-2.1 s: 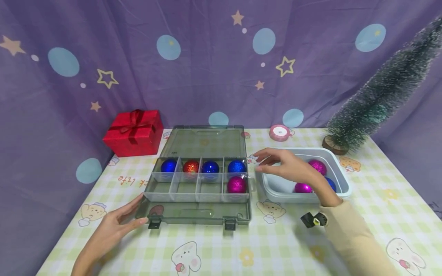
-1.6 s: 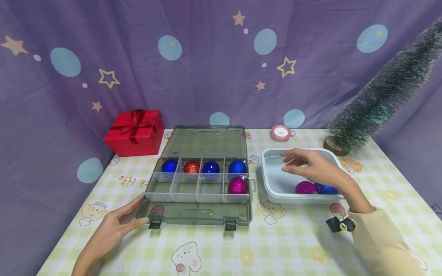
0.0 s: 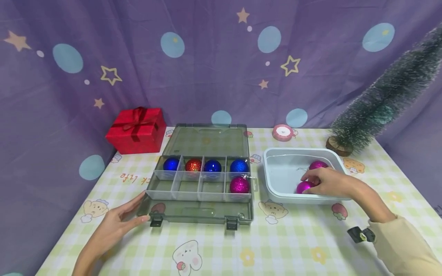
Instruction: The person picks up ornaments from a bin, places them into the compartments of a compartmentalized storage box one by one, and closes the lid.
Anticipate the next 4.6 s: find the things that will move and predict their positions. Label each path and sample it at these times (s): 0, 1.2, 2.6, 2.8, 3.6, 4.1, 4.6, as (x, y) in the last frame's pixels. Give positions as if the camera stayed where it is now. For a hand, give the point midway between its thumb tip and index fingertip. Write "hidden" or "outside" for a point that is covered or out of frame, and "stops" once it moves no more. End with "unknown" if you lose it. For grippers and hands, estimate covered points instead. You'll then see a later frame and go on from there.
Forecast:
smooth magenta ball ornament: (305, 189) (280, 168) (226, 170) (220, 170) (212, 181) (214, 185) (214, 185)
right hand: (296, 189) (276, 166) (222, 166) (215, 167) (207, 170) (221, 168) (260, 163)

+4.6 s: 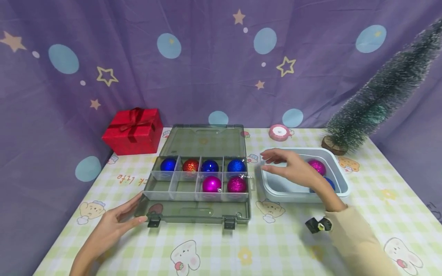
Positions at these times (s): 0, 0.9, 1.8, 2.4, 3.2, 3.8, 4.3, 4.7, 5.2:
glittery magenta ball ornament: (316, 168) (314, 169) (314, 167) (306, 169) (289, 167) (274, 163) (261, 161) (248, 162) (232, 165)
right hand: (257, 162) (304, 165) (305, 166) (299, 168) (283, 166) (271, 162) (257, 159) (244, 161) (227, 164)

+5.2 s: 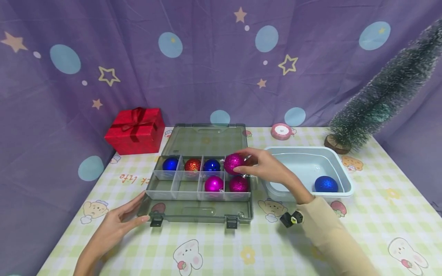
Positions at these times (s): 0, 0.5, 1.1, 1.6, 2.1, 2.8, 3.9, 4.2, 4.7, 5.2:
glittery magenta ball ornament: (234, 165) (219, 166) (204, 170) (190, 178) (187, 185) stops
right hand: (229, 163) (215, 165) (198, 168) (192, 170) (200, 170) (238, 162) (309, 168) (314, 168) (315, 174) (317, 176)

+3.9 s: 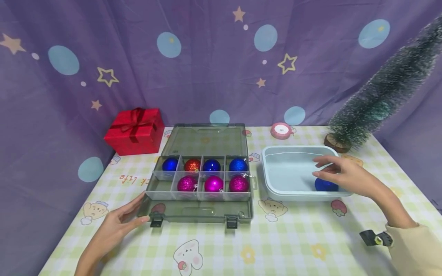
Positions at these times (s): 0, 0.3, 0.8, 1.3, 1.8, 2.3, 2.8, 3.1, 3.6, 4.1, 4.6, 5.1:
glittery blue ball ornament: (326, 184) (326, 184) (326, 184) (324, 184) (318, 185) (314, 185) (306, 181) (301, 175) (290, 165) (272, 161) (260, 164) (243, 161)
right hand: (309, 167) (314, 168) (315, 173) (317, 176) (312, 179) (308, 186) (300, 179) (296, 172) (287, 163) (269, 160) (257, 161) (241, 157)

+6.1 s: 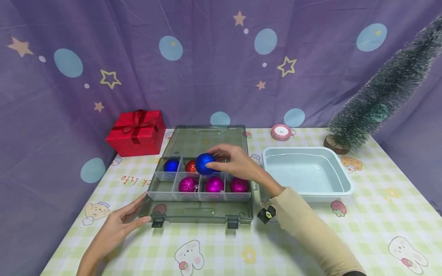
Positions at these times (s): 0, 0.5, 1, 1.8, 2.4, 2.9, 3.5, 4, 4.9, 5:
glittery blue ball ornament: (205, 164) (193, 165) (181, 165) (163, 174) (164, 185) stops
left hand: (143, 204) (143, 204) (143, 204) (143, 203) (144, 202) (144, 203) (139, 191) (140, 146) (153, 134) (154, 134)
right hand: (203, 160) (190, 161) (176, 162) (158, 170) (158, 170) (181, 152) (229, 129) (242, 125) (240, 126) (238, 127)

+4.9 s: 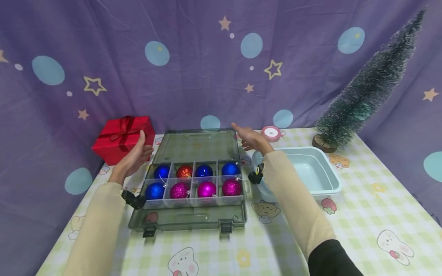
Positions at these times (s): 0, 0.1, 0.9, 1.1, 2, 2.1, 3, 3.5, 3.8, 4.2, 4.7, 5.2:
translucent gray storage box lid: (198, 146) (198, 146) (198, 146) (198, 145) (195, 131) (194, 131) (190, 142) (186, 164) (188, 173) (190, 184) (190, 191) (191, 191)
left hand: (142, 140) (143, 140) (144, 139) (143, 138) (131, 130) (130, 131) (119, 149) (115, 172) (118, 182) (126, 192) (132, 206) (133, 207)
right hand: (231, 129) (228, 130) (224, 130) (225, 129) (231, 122) (231, 122) (236, 143) (237, 163) (235, 170) (236, 184) (234, 201) (234, 204)

